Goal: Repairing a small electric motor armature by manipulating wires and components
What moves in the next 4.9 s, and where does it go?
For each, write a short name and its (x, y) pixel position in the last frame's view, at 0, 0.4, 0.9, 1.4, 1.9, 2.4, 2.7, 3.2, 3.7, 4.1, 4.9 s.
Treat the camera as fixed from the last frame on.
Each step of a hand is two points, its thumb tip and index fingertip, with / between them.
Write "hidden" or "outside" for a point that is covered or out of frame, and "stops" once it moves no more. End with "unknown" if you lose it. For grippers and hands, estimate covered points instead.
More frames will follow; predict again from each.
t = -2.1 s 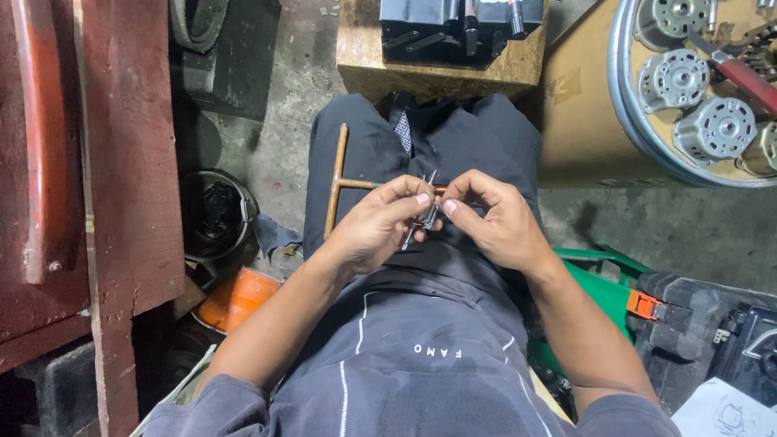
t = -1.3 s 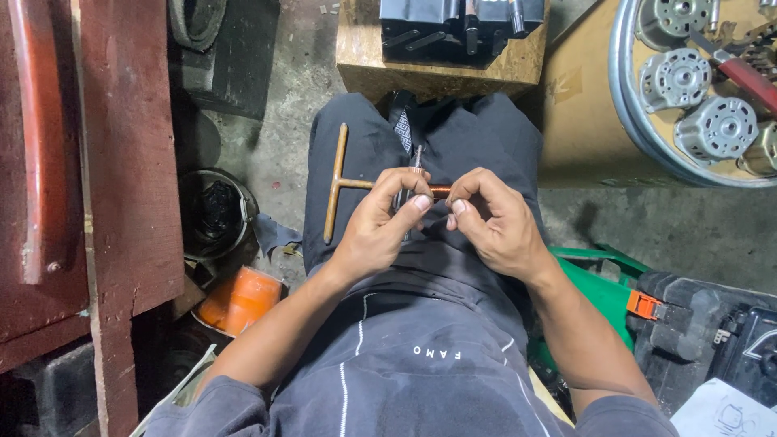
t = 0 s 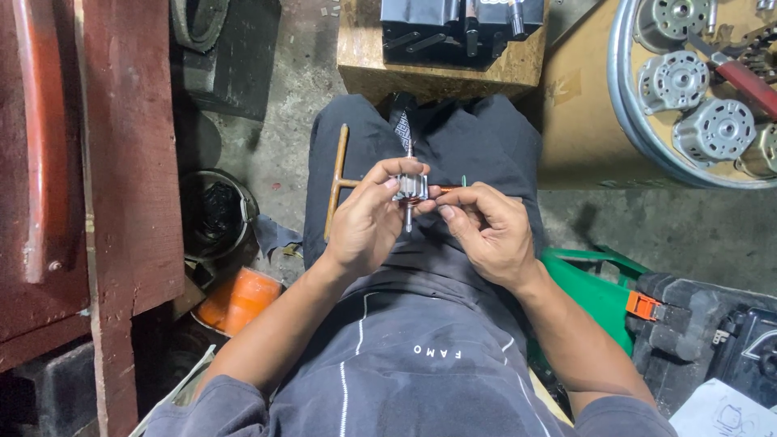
small motor armature: (410, 187) (420, 191) (428, 186) (420, 174) (410, 164) (406, 161) (409, 159) (413, 158) (414, 163) (415, 174) (427, 199)
left hand: (393, 179)/(415, 162) (404, 205)/(429, 163) (409, 198)/(433, 156) (398, 188)/(419, 143) (389, 182)/(397, 136) (386, 182)/(388, 138) (392, 176)/(390, 133) (393, 174)/(389, 137) (398, 177)/(393, 149) (407, 178)/(409, 158) (435, 210)/(424, 173)
right hand: (443, 206)/(440, 201) (449, 191)/(447, 186) (453, 191)/(449, 188) (464, 193)/(464, 189) (438, 242)/(437, 237) (446, 251)/(445, 246) (442, 251)/(437, 247) (444, 248)/(439, 242) (449, 242)/(444, 236) (459, 213)/(455, 210) (465, 154)/(461, 152)

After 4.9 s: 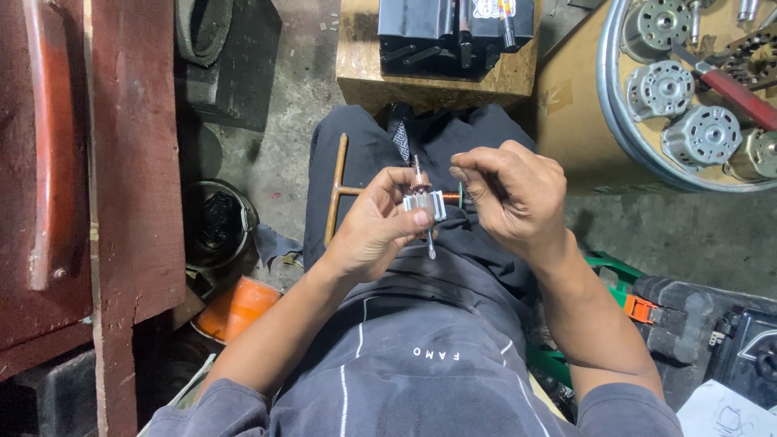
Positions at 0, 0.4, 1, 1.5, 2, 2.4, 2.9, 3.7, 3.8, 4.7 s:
small motor armature: (424, 205) (437, 203) (439, 199) (441, 218) (435, 221) (432, 220) (427, 210) (425, 186) (427, 184) (431, 194)
left hand: (431, 216)/(421, 180) (445, 230)/(435, 164) (433, 228)/(437, 169) (427, 235)/(436, 188) (421, 236)/(432, 192) (418, 235)/(430, 195) (411, 222)/(428, 171) (407, 203)/(428, 156) (407, 198)/(425, 157) (426, 194)/(424, 180)
right hand: (459, 161)/(455, 160) (464, 160)/(465, 160) (479, 175)/(485, 176) (475, 197)/(487, 198) (467, 205)/(478, 207) (466, 205)/(477, 210) (459, 215)/(460, 212) (462, 220)/(449, 215) (461, 222)/(449, 215) (464, 194)/(459, 189)

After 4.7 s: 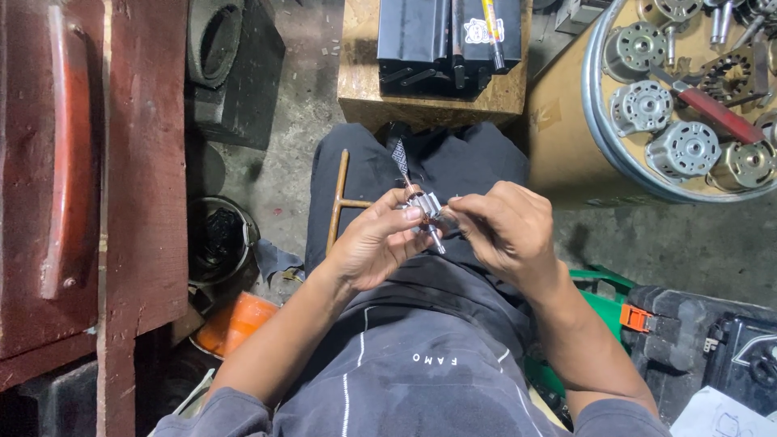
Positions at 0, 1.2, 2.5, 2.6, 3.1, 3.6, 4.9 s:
small motor armature: (424, 208) (434, 216) (427, 225) (427, 226) (426, 232) (422, 228) (405, 193)
left hand: (418, 207)/(417, 195) (433, 253)/(427, 181) (420, 250)/(429, 206) (418, 246)/(428, 206) (415, 249)/(424, 211) (408, 244)/(414, 200) (386, 205)/(404, 158)
right hand: (454, 208)/(449, 203) (460, 205)/(484, 195) (450, 213)/(468, 222) (452, 213)/(470, 223) (454, 213)/(472, 223) (453, 214)/(467, 224) (451, 224)/(438, 215)

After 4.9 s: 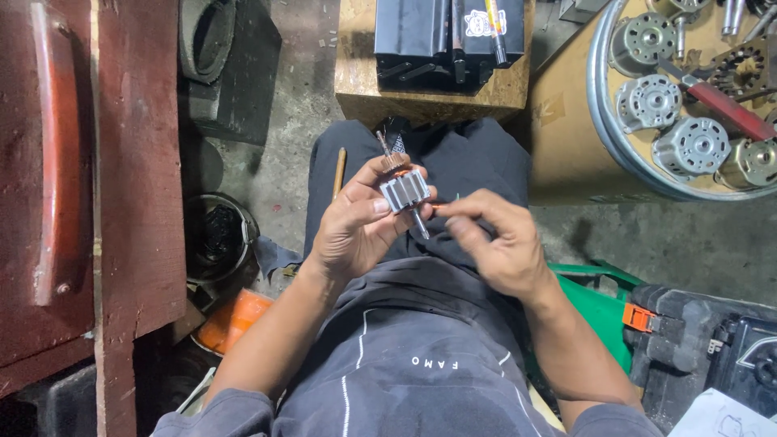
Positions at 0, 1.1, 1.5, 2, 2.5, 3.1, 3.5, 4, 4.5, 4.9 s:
small motor armature: (404, 191) (367, 176) (374, 140) (364, 125) (365, 133) (370, 136) (367, 140) (369, 145) (374, 161) (376, 162)
copper wire spool on a T-handle rod: (439, 208) (443, 179) (443, 144) (427, 125) (427, 149) (432, 175) (421, 169) (420, 159) (406, 172) (400, 169)
left hand: (385, 204)/(403, 154) (351, 188)/(364, 145) (359, 148)/(367, 117) (354, 131)/(358, 110) (355, 136)/(359, 120) (360, 139)/(365, 125) (357, 145)/(362, 129) (359, 149)/(363, 135) (359, 164)/(371, 150) (363, 164)/(373, 151)
right hand: (452, 222)/(438, 213) (445, 194)/(446, 182) (447, 162)/(445, 149) (429, 143)/(428, 137) (454, 152)/(465, 144) (438, 186)/(446, 187) (427, 173)/(437, 175) (428, 170)/(435, 171) (412, 178)/(421, 178) (406, 178)/(415, 178)

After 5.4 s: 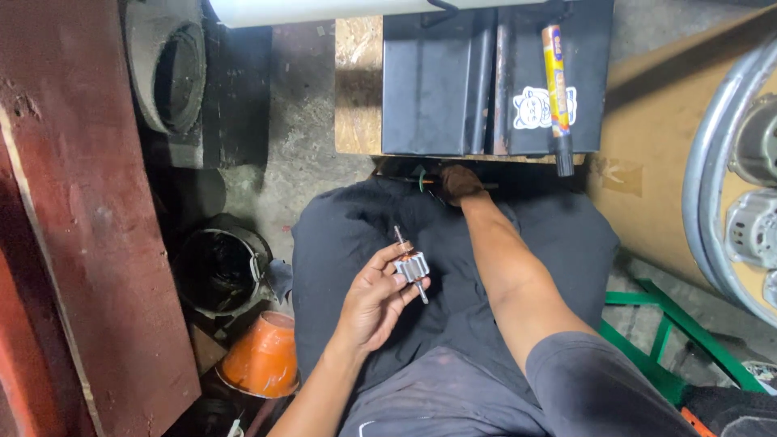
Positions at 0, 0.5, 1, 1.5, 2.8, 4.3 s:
small motor armature: (412, 267) (425, 250) (427, 248) (425, 242) (417, 272) outside
left hand: (404, 279)/(406, 245) (419, 261)/(420, 232) (423, 256)/(424, 229) (420, 253)/(420, 226) (408, 285)/(408, 247) outside/(469, 430)
right hand: (444, 182)/(450, 176) (428, 163)/(441, 140) (431, 176)/(440, 156) (457, 228)/(459, 211) (448, 270)/(442, 266) outside

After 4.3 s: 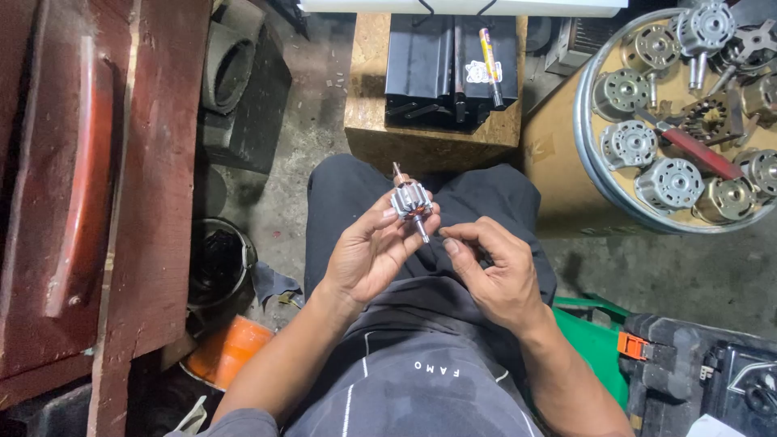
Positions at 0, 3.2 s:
small motor armature: (410, 200) (343, 220)
left hand: (392, 213)/(409, 182) (338, 223)/(354, 222)
right hand: (449, 242)/(440, 233) (413, 233)/(411, 231)

